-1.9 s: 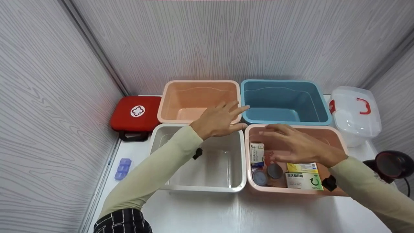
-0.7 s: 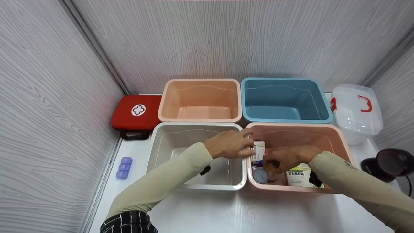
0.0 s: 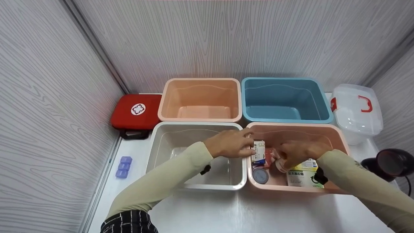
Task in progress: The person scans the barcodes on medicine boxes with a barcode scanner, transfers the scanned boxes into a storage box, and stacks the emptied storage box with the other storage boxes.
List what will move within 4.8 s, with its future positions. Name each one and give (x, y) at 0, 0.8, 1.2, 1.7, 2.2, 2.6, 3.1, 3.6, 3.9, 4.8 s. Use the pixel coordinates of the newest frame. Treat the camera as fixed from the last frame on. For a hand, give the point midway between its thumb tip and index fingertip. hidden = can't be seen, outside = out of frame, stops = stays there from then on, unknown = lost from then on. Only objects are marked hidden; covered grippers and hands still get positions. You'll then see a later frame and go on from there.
gray-capped bottle with yellow and white label: (281, 162) (289, 139) (305, 129) (328, 118) (349, 117) (362, 123) (371, 135) (372, 149) (369, 164) (373, 174)
right hand: (279, 162) (284, 139) (300, 123) (325, 119) (344, 114) (357, 125) (367, 134) (369, 145) (364, 159) (377, 170)

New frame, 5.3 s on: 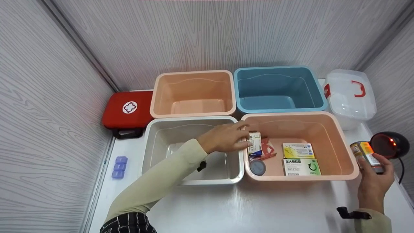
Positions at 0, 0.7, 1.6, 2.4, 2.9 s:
gray-capped bottle with yellow and white label: (367, 157) (370, 158) (380, 152) (319, 86) (261, 78)
right hand: (363, 152) (365, 154) (378, 145) (316, 81) (258, 72)

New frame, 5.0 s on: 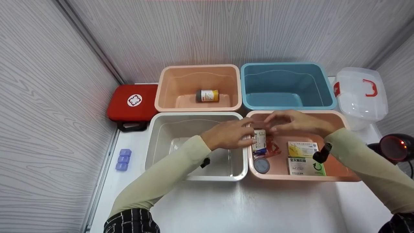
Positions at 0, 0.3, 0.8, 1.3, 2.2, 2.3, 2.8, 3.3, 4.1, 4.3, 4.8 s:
gray-capped bottle with orange and white label: (261, 165) (261, 165) (271, 167) (280, 168) (293, 110) (296, 109) (310, 104) (339, 99) (382, 130) (382, 139) (378, 151)
right hand: (266, 126) (259, 155) (261, 164) (267, 165) (290, 105) (292, 104) (307, 105) (336, 98) (379, 125) (378, 134) (377, 147)

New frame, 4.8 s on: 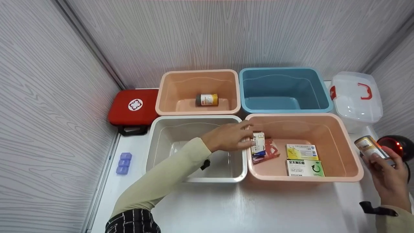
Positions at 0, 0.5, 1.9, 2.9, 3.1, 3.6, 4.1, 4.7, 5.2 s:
gray-capped bottle with orange and white label: (374, 152) (376, 159) (378, 158) (376, 161) (376, 160) (375, 158) (381, 153) (368, 94) (312, 70)
right hand: (373, 149) (379, 156) (377, 154) (382, 158) (381, 157) (379, 155) (379, 149) (364, 92) (307, 69)

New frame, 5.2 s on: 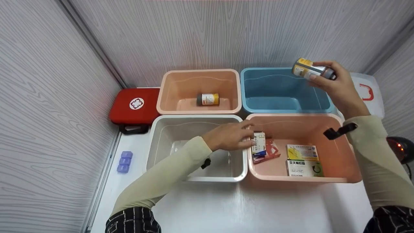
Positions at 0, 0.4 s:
gray-capped bottle with orange and white label: (314, 71) (263, 73)
right hand: (308, 69) (260, 68)

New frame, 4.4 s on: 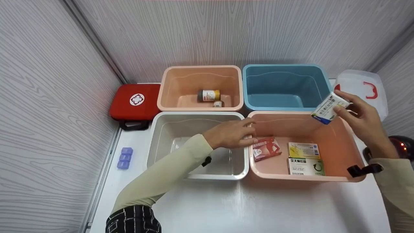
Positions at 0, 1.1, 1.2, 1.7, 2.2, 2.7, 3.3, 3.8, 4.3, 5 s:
white and blue medicine box: (330, 108) (380, 142) (378, 145) (373, 148) (377, 110) (337, 79) (279, 82) (262, 94) (252, 97) (252, 97)
right hand: (331, 98) (389, 135) (385, 139) (380, 142) (384, 102) (339, 71) (279, 73) (259, 85) (262, 82) (260, 142)

